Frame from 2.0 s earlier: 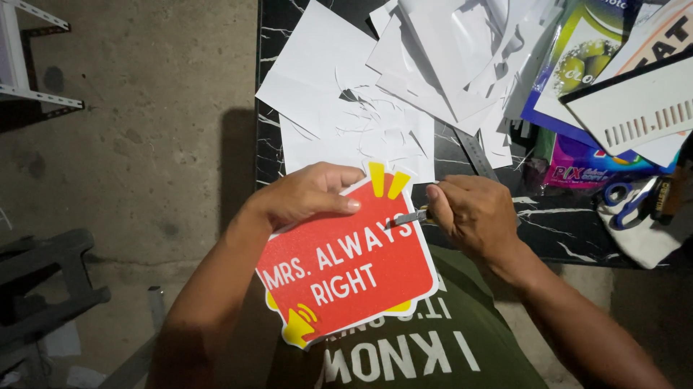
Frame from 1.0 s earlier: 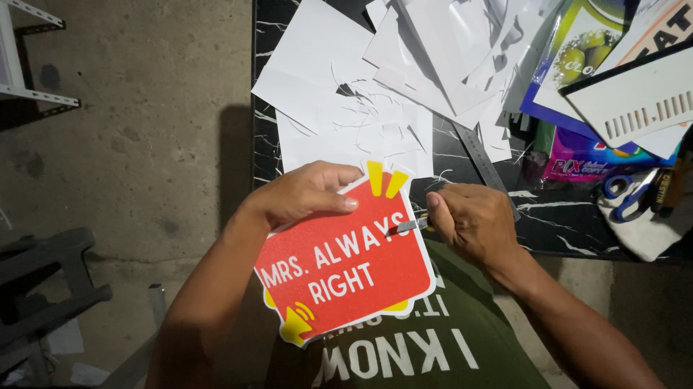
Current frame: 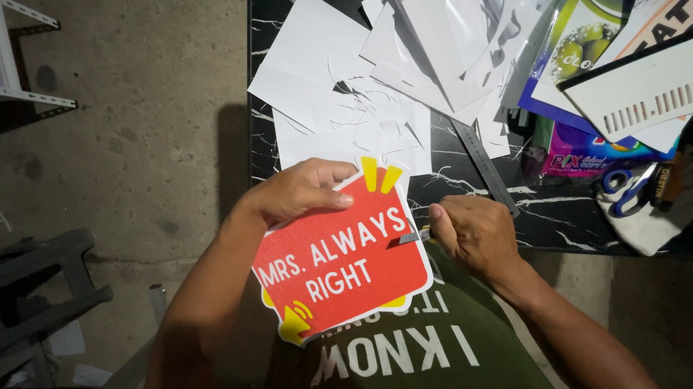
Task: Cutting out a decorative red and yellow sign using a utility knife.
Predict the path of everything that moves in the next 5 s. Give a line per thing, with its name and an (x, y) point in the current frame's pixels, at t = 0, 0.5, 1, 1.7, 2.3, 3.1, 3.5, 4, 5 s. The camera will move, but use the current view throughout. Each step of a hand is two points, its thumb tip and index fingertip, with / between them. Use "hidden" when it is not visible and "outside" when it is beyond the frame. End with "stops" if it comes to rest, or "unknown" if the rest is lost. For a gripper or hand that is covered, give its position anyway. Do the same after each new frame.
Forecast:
red and yellow "Mrs. Always Right" sign: (342, 254) (341, 254) (341, 254) (341, 255) (339, 252) (366, 152) (385, 178) (382, 182) (381, 183)
yellow and black utility knife: (427, 234) (428, 244) (431, 253) (433, 265) (434, 264) (463, 69) (469, 93) stops
left hand: (351, 200)/(368, 196) (348, 201)/(367, 192) (347, 201)/(366, 192) (345, 202)/(363, 194) (342, 198)/(361, 190) (329, 88)/(344, 71) (340, 121)/(350, 105) (340, 129)/(345, 110) (337, 132)/(344, 112)
right hand: (433, 206)/(448, 230) (436, 215)/(449, 238) (439, 223)/(455, 247) (443, 235)/(456, 260) (446, 237)/(456, 261) (466, 31)/(473, 64) (468, 53)/(479, 83) stops

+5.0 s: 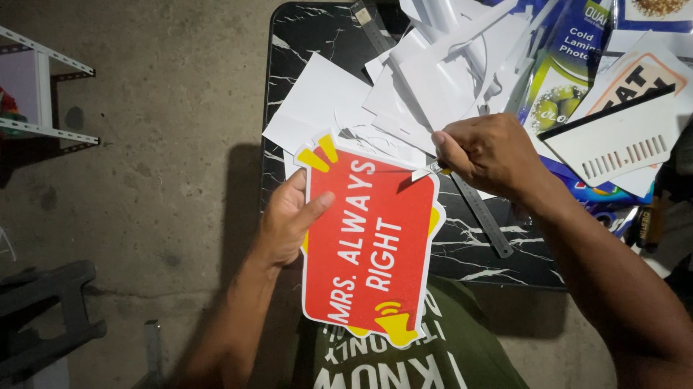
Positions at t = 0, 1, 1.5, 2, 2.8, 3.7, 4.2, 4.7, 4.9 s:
yellow and black utility knife: (440, 166) (440, 168) (441, 172) (441, 176) (441, 180) (436, 185) (435, 188) (433, 195) (433, 197)
right hand: (437, 136)/(449, 158) (439, 136)/(451, 159) (443, 141)/(454, 165) (444, 146)/(451, 169) (450, 150)/(454, 179) (448, 157)/(449, 185) (447, 162)/(446, 191) (446, 168)/(448, 197) (445, 169)/(449, 196)

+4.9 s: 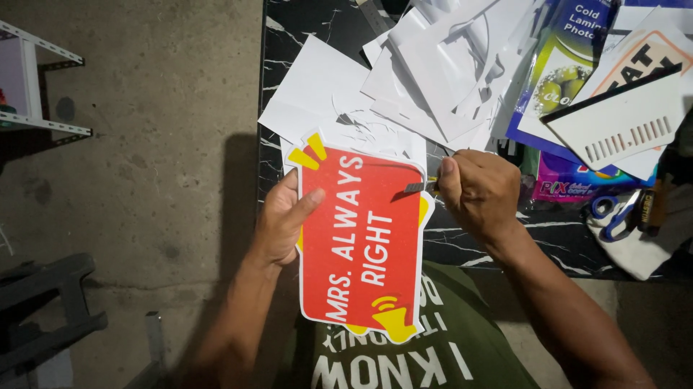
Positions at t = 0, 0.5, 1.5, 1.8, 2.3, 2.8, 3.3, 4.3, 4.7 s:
red and yellow "Mrs. Always Right" sign: (361, 239) (364, 240) (392, 190) (436, 260) (408, 247) (414, 247) (415, 248) (413, 256) (411, 256)
yellow and black utility knife: (434, 186) (439, 188) (490, 163) (520, 191) (467, 215) (468, 243) (492, 262) (450, 258) (446, 259)
left hand: (320, 194)/(330, 172) (322, 194)/(332, 171) (343, 224)/(347, 201) (334, 288)/(380, 257) (363, 275)/(378, 229) (367, 279)/(379, 224) (367, 283)/(381, 240) (371, 286)/(385, 251) (370, 286)/(386, 255)
right hand: (446, 157)/(451, 184) (446, 156)/(452, 178) (480, 185)/(466, 151) (506, 214)/(478, 190) (464, 219)/(464, 166) (482, 246)/(466, 202) (486, 296)/(481, 230) (431, 256)/(446, 219) (427, 256)/(443, 222)

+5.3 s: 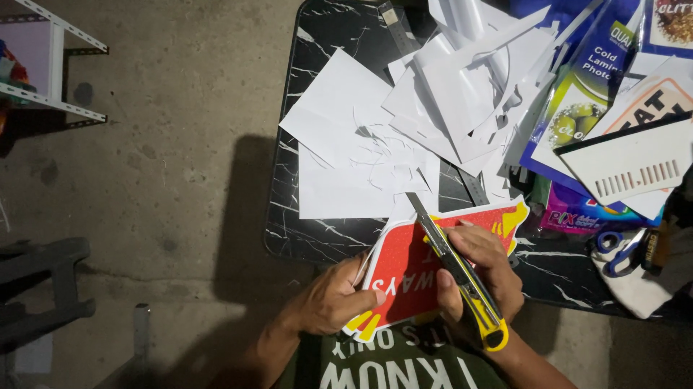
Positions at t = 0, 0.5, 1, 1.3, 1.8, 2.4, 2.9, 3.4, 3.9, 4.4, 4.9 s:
yellow and black utility knife: (461, 274) (463, 275) (462, 276) (460, 279) (469, 277) (467, 281) (465, 281) (468, 286) (467, 285) (475, 264) (481, 217)
left hand: (381, 294)/(393, 278) (379, 295)/(394, 272) (379, 297)/(394, 271) (380, 297)/(393, 277) (379, 299)/(395, 283) (381, 300)/(391, 281) (381, 300)/(394, 276) (382, 300)/(393, 276) (383, 300)/(394, 270) (382, 290)/(395, 268) (379, 260)/(398, 241)
right hand: (445, 270)/(459, 236) (446, 269)/(457, 237) (444, 270)/(455, 238) (443, 274)/(452, 241) (452, 275)/(465, 239) (447, 275)/(461, 239) (446, 275)/(457, 242) (449, 275)/(455, 244) (447, 276)/(452, 243) (461, 260)/(460, 228) (452, 217)/(468, 185)

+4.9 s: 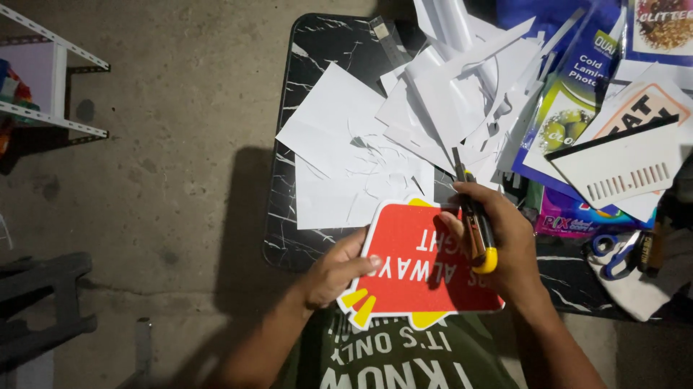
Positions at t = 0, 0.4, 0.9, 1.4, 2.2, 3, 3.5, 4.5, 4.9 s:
yellow and black utility knife: (474, 216) (488, 277) (477, 286) (477, 288) (487, 285) (458, 286) (461, 283) (528, 272) (468, 269)
left hand: (376, 260)/(395, 241) (387, 281)/(407, 251) (392, 289)/(406, 242) (394, 287)/(405, 239) (393, 286)/(406, 246) (392, 294)/(410, 247) (393, 296)/(413, 251) (395, 292)/(410, 252) (393, 295)/(416, 249)
right hand: (446, 217)/(461, 185) (464, 279)/(484, 240) (459, 281)/(471, 243) (461, 280)/(468, 244) (472, 285)/(473, 246) (471, 310)/(442, 279) (489, 317)/(450, 279) (479, 286)/(498, 259) (446, 279)/(452, 263)

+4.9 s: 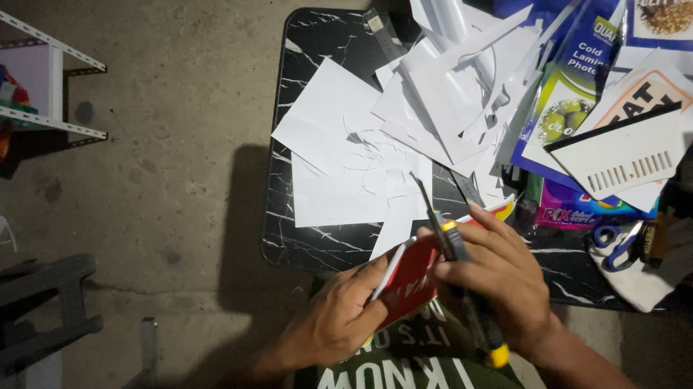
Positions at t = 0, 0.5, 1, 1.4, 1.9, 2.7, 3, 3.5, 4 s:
red and yellow "Mrs. Always Right" sign: (417, 276) (433, 264) (430, 266) (429, 266) (431, 266) (384, 228) (350, 241) (362, 262) (356, 260)
yellow and black utility knife: (463, 270) (547, 283) (492, 298) (491, 299) (533, 265) (510, 245) (493, 250) (475, 197) (503, 202)
left hand: (388, 296)/(412, 250) (389, 292)/(401, 247) (389, 293)/(404, 246) (390, 296)/(406, 246) (386, 289)/(397, 256) (330, 177)/(336, 176) (341, 151)/(339, 156) (374, 178)/(366, 169) (350, 179)/(348, 175)
right hand: (441, 280)/(447, 264) (537, 294)/(545, 243) (471, 290)/(478, 253) (473, 294)/(473, 256) (537, 264)/(520, 224) (471, 239)/(504, 215) (480, 264)/(493, 215) (480, 193)/(471, 170) (516, 141)/(503, 146)

